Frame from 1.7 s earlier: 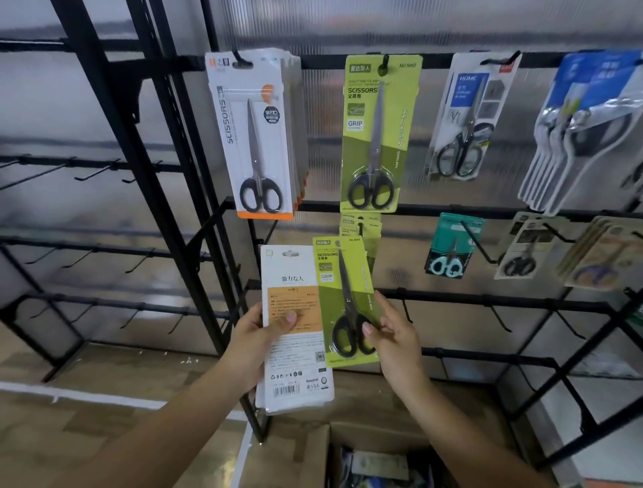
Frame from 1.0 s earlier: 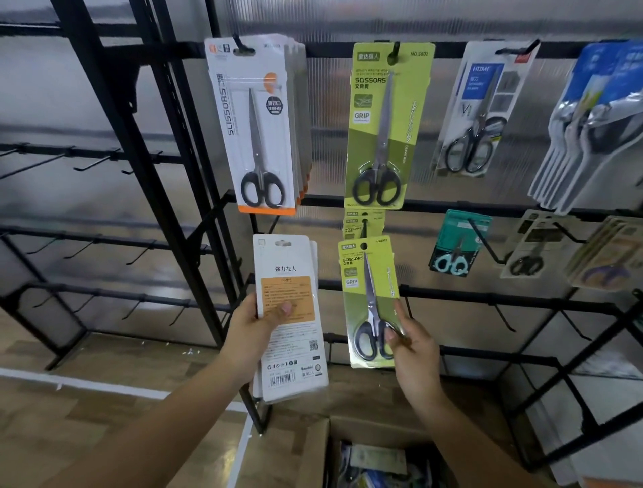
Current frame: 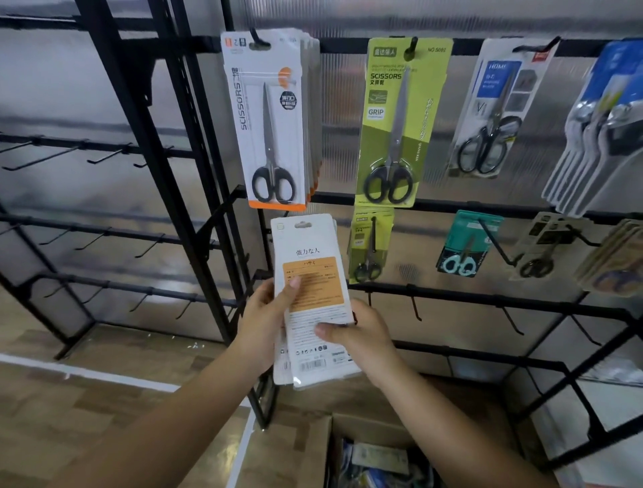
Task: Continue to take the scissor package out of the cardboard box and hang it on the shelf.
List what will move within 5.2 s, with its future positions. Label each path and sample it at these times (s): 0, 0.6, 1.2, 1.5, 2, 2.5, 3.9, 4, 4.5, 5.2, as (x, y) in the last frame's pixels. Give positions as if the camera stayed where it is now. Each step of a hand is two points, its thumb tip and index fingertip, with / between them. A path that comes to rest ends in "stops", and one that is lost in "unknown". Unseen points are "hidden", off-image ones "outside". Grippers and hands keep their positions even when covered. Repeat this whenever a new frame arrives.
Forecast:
white pack of black scissors: (280, 312) (321, 288) (306, 274) (313, 275) (319, 235) (542, 163) outside outside outside outside
white packs of black scissors: (315, 299) (359, 285) (288, 274) (286, 305) (266, 264) (426, 195) outside outside outside outside
teal scissors pack: hidden (285, 283) (317, 291) (312, 285) hidden hidden outside outside outside outside
left hand: (298, 281)/(301, 277) (285, 291)/(288, 276) (265, 255)/(316, 265) (307, 293)/(306, 271) (279, 240)/(283, 220) (465, 154)/(470, 138) outside outside outside outside
right hand: (312, 329)/(318, 306) (358, 316)/(364, 289) (328, 320)/(319, 269) (312, 320)/(304, 288) (323, 273)/(357, 210) (544, 199)/(607, 143) outside outside outside outside

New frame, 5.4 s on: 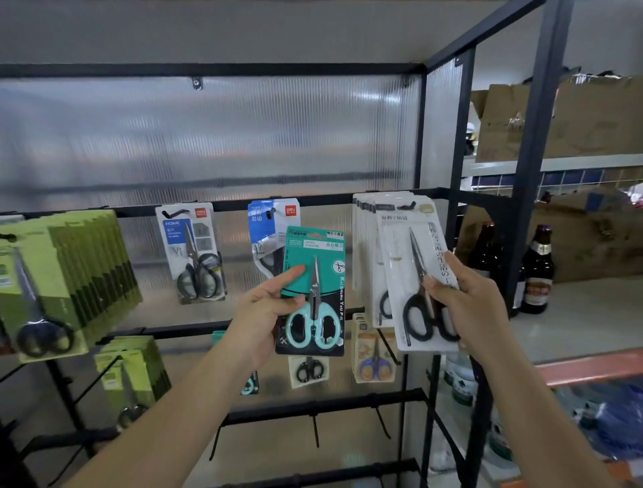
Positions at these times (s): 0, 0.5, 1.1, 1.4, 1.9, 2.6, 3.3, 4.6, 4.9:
white packs of black scissors: (420, 275) (413, 267) (379, 273) stops
teal scissors pack: (312, 292) (295, 306) (193, 376) (157, 397) (133, 418) (155, 380) hidden hidden hidden
left hand: (304, 305)/(308, 270) (289, 316)/(296, 281) (200, 399)/(207, 355) (123, 441)/(141, 403) (135, 438)/(153, 406) (133, 436)/(160, 402) outside outside outside
right hand: (424, 278)/(443, 247) (423, 316)/(438, 280) (232, 397)/(241, 340) (210, 421)/(212, 367) (221, 447)/(226, 391) (228, 401)/(242, 377) outside outside outside

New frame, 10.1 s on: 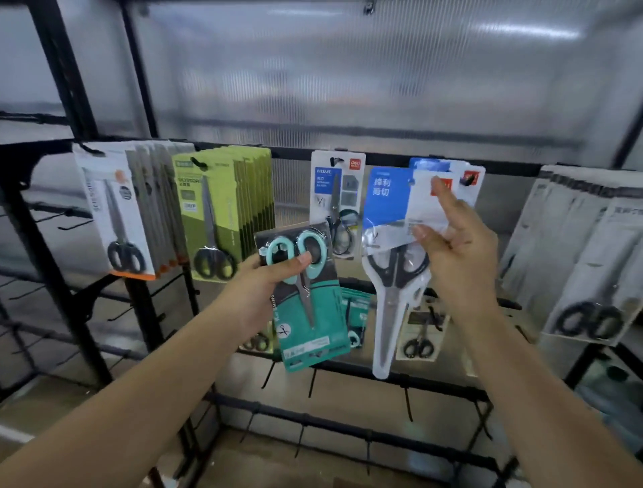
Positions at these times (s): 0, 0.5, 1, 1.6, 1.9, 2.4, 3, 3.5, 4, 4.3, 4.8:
teal scissors pack: (303, 296) (353, 292) (300, 269) (342, 329) (341, 354) (348, 384) (341, 389) (339, 384) (350, 316) (351, 322) (351, 322)
blue-white pack of black scissors: (400, 252) (453, 253) (441, 226) stops
left hand: (309, 259)/(316, 255) (363, 256)/(368, 251) (274, 231)/(295, 234) (287, 371)/(282, 367) (283, 365)/(278, 355) (300, 361)/(298, 353) (309, 362)/(304, 358) (322, 373)/(318, 368) (310, 365)/(303, 366) (274, 450)/(272, 445) outside
right hand: (412, 226)/(439, 172) (471, 210)/(487, 171) (324, 323)/(332, 320) (353, 318)/(384, 290) (346, 339)/(348, 304) (353, 369)/(355, 335) (349, 377)/(348, 340) (352, 358)/(353, 326) (360, 351)/(361, 330) (350, 448)/(346, 440) outside

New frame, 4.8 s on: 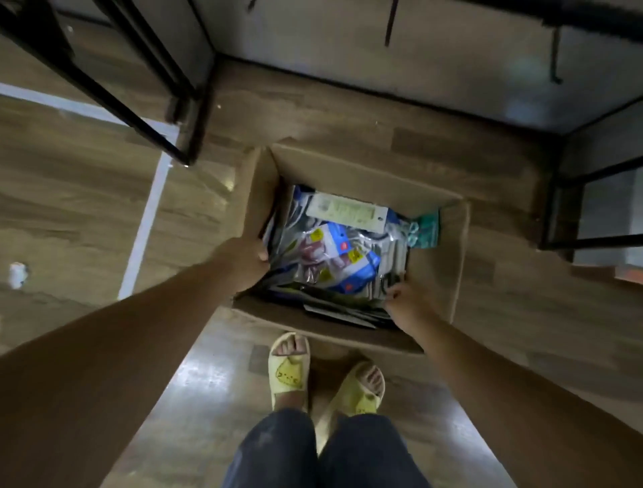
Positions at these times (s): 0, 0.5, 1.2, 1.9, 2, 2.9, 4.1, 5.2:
blue-topped pack of red scissors: (347, 272) (347, 272) (313, 267) (369, 345) (450, 462) hidden hidden hidden
blue-topped pack of red scissors: hidden (351, 258) (338, 252) (405, 257) (439, 253) hidden hidden hidden
bunch of white and red scissors packs: hidden hidden hidden (406, 209) (443, 181) hidden hidden hidden
left hand: (267, 262)/(263, 257) (287, 263)/(288, 247) (290, 261)/(284, 250) (294, 271)/(290, 246) (291, 245)/(282, 204) unknown
right hand: (387, 304)/(384, 307) (343, 258)/(363, 263) (320, 258)/(331, 257) (398, 295)/(415, 280) (431, 305)/(459, 285) unknown

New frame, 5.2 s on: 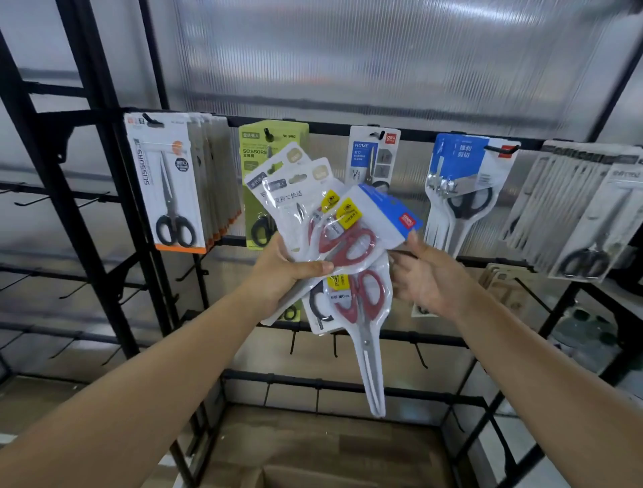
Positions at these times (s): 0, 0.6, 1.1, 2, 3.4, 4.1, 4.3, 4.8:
blue-topped pack of red scissors: (362, 302) (373, 289) (406, 294) (408, 324) (503, 220) (528, 190) stops
blue-topped pack of red scissors: (350, 241) (326, 227) (314, 259) (267, 312) (401, 210) (436, 207) (443, 225) (489, 227)
bunch of white and red scissors packs: (299, 216) (281, 220) (280, 253) (234, 301) (367, 206) (392, 198) (400, 222) (378, 232)
left hand: (334, 273)/(328, 234) (326, 257)/(317, 231) (314, 281)/(309, 261) (268, 336)/(266, 309) (406, 234)/(395, 211) (433, 239)/(424, 210) (450, 253)/(434, 229) (404, 237)/(390, 221)
right hand: (403, 238)/(369, 241) (359, 294)/(360, 268) (395, 289)/(399, 272) (415, 297)/(435, 261) (528, 171)/(536, 139) (490, 179)/(491, 176) (456, 205)/(475, 200) (505, 196)/(568, 134)

